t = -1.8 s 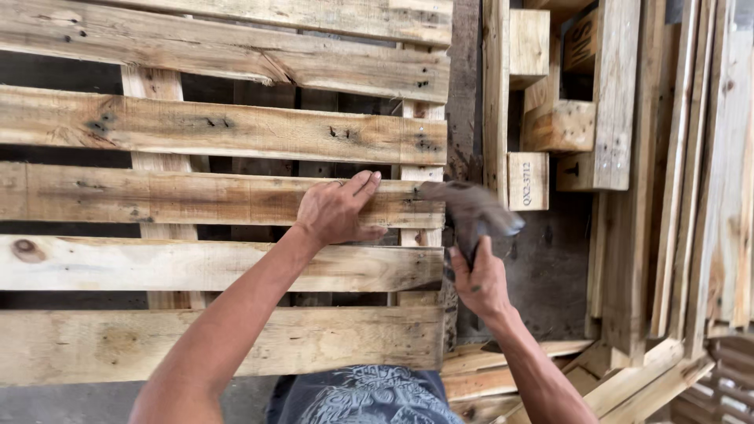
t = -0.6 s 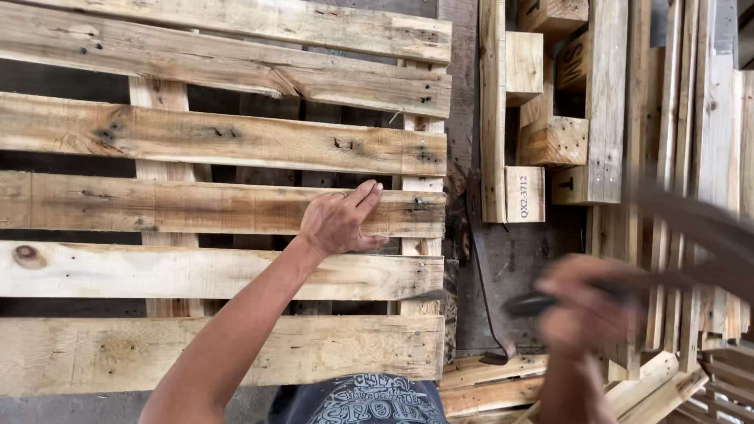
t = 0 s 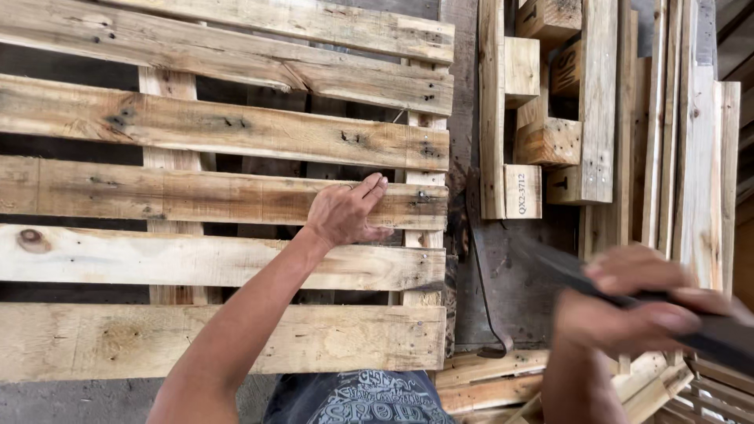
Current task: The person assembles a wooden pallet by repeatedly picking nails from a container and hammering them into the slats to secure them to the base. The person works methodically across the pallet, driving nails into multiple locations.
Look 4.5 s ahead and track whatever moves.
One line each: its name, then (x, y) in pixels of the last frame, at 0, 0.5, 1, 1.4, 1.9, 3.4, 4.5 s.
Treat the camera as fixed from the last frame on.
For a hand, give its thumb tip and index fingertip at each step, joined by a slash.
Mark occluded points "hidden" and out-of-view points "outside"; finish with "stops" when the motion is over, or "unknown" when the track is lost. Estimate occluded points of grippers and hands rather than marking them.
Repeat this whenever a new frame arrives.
claw hammer with dark handle: (701, 330) (723, 326) (472, 250) (461, 252) (484, 299) (272, 278) (87, 312)
small bunch of dark nails: hidden hidden hidden (384, 189) (366, 197) hidden outside
left hand: (391, 242)/(382, 184) (396, 242)/(386, 184) (393, 184)/(381, 186) (377, 171)/(386, 162) (390, 190)/(393, 189) (19, 402)/(42, 387) outside
right hand: (631, 295)/(635, 276) (626, 290)/(618, 270) (461, 272)/(480, 274) (447, 271)/(462, 274) (466, 315)/(463, 319) (272, 308)/(280, 310) (60, 349)/(93, 345)

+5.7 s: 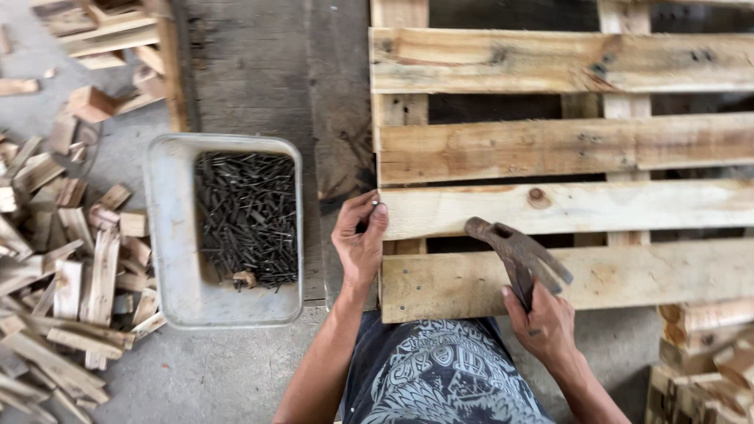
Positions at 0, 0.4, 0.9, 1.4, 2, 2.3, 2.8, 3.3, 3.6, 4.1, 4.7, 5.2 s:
claw hammer with dark handle: (518, 269) (528, 249) (524, 253) (534, 233) (497, 201) (501, 220) (542, 215) (634, 251) (741, 204) (668, 186) (744, 275) (685, 194)
small bunch of dark nails: (362, 225) hidden hidden hidden hidden hidden hidden (386, 226) stops
single steel nail: (375, 204) (357, 189) (394, 193) (405, 194) (405, 186) (403, 193) stops
left hand: (383, 209)/(379, 202) (371, 186)/(372, 186) (401, 188)/(400, 183) (410, 190)/(410, 182) (413, 188)/(413, 179) (413, 196)/(409, 174) (410, 208)/(396, 196) (404, 211)/(397, 202) (404, 208)/(398, 198) (403, 211)/(396, 201) (398, 210)/(392, 195) (395, 209)/(389, 194)
right hand: (506, 291)/(521, 299) (512, 277)/(533, 273) (511, 280)/(529, 276) (508, 268)/(526, 261) (492, 239)/(512, 238) (505, 255)/(525, 248) (533, 249)/(546, 240) (550, 249)/(558, 230) (677, 257)/(660, 242) (615, 235)/(613, 222) outside (641, 252)/(631, 233)

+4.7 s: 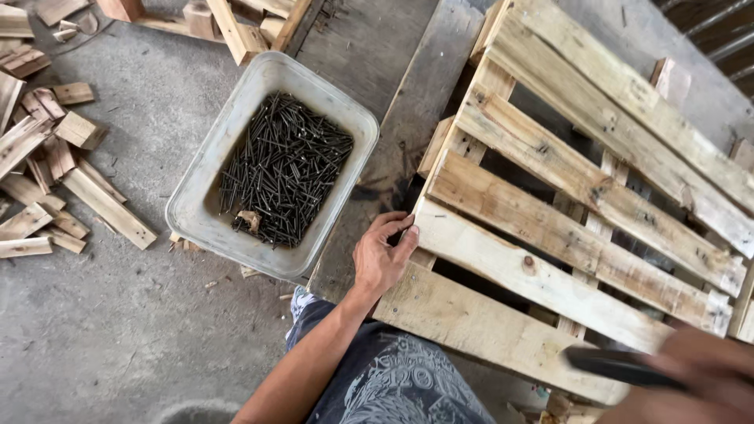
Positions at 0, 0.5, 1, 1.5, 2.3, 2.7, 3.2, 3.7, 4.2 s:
claw hammer with dark handle: (660, 375) (636, 303) (543, 261) (514, 256) (487, 273) (491, 268) (459, 264) (437, 282) (456, 274)
small bunch of dark nails: (395, 237) (395, 238) (393, 239) (394, 240) (374, 228) (366, 224) (385, 205) (384, 214) (392, 207)
left hand: (417, 231)/(411, 219) (413, 231)/(408, 217) (414, 229)/(410, 214) (412, 231)/(409, 217) (390, 220)/(394, 211) (362, 210)/(356, 195) (407, 215)/(395, 190) (410, 212)/(394, 202) (417, 207)/(404, 201)
right hand: (701, 365)/(688, 345) (597, 336)/(589, 322) (521, 301)/(526, 303) (491, 299)/(504, 305) (471, 303)/(481, 311) (468, 298)/(480, 305) (452, 297)/(466, 301) (464, 311)/(481, 300) (475, 295)/(474, 294)

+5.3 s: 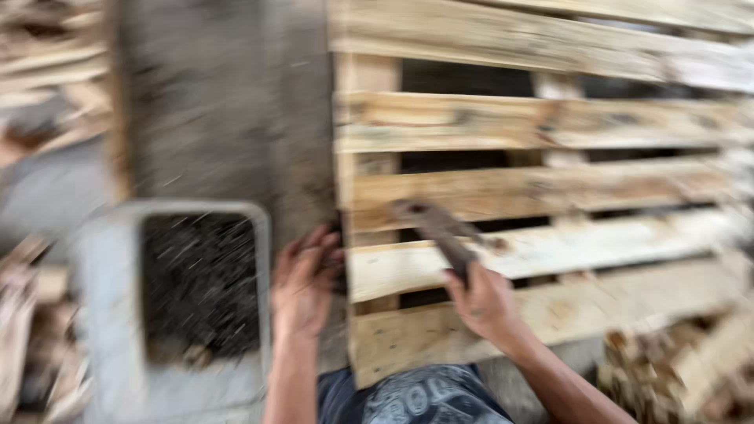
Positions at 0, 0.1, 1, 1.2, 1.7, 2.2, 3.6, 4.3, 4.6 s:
claw hammer with dark handle: (448, 241) (431, 246) (443, 255) (439, 292) (440, 269) (534, 248) (466, 198) (639, 319) (661, 318)
single steel nail: hidden hidden (348, 195) (357, 189) (374, 179) (375, 177) hidden (380, 175) (380, 175)
left hand: (309, 252)/(303, 235) (298, 245)/(300, 233) (354, 195)/(357, 192) (362, 193)/(362, 190) (374, 184)/(373, 176) (374, 183)/(373, 173) (370, 197)/(345, 194) (367, 201)/(365, 215) (366, 198)/(364, 216)
right hand: (444, 273)/(465, 272) (441, 278)/(457, 271) (456, 286)/(463, 277) (466, 296)/(481, 287) (465, 288)/(471, 277) (509, 291)/(509, 266) (464, 235)/(481, 236) (569, 312)/(578, 293) (589, 320)/(588, 309)

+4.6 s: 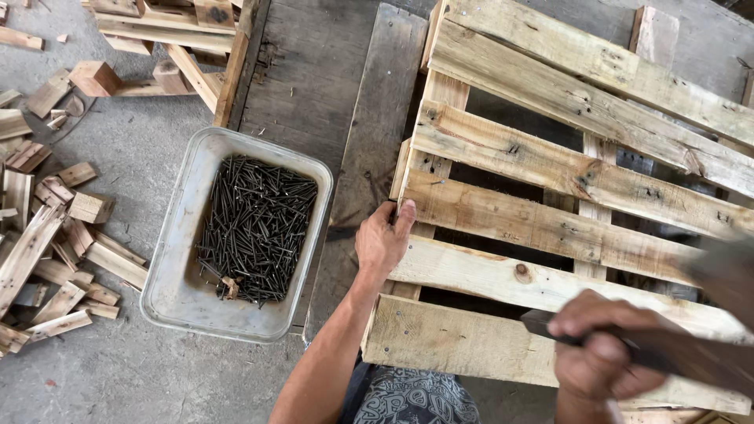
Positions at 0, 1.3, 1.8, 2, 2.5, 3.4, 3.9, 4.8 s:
claw hammer with dark handle: (672, 351) (510, 226) (538, 251) (544, 216) (538, 197) (658, 308) (534, 219) (448, 258)
left hand: (413, 202)/(403, 222) (411, 201)/(405, 208) (408, 201)/(404, 208) (412, 196)/(402, 200) (410, 200)/(401, 198) (408, 204)/(384, 201) (385, 195)/(371, 191) (400, 129)/(401, 126)
right hand: (603, 343)/(605, 332) (491, 256)/(501, 253) (503, 264)/(516, 260) (525, 265)/(527, 264) (520, 239)/(530, 244) (602, 281)/(608, 263) (509, 258)/(517, 263) (456, 290)/(465, 282)

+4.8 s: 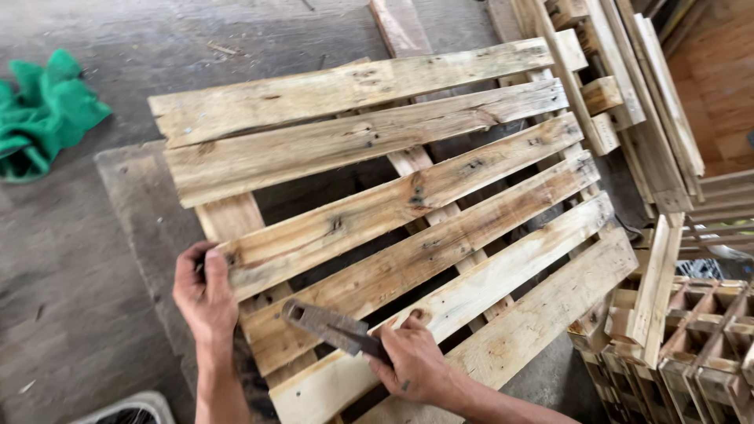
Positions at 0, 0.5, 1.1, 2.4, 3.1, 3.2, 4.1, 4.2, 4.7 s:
claw hammer with dark handle: (348, 336) (363, 333) (408, 279) (378, 281) (363, 299) (364, 299) (374, 278) (372, 286) (361, 288)
single steel nail: hidden hidden hidden hidden (223, 235) (225, 230) (239, 241) (245, 242) (248, 245)
left hand: (213, 253)/(214, 247) (190, 263)/(190, 253) (209, 274)/(176, 274) (201, 260)/(199, 241) (228, 235)/(225, 231) (229, 232)/(225, 230) (241, 246)/(237, 232) (247, 246)/(241, 236) (253, 247)/(243, 238)
right hand: (372, 362)/(376, 346) (379, 359)/(383, 335) (410, 311)/(421, 294) (387, 319)/(399, 309) (374, 332)/(386, 319) (374, 331)/(387, 321) (383, 317)/(399, 309) (382, 320)/(399, 315) (375, 327)/(389, 321)

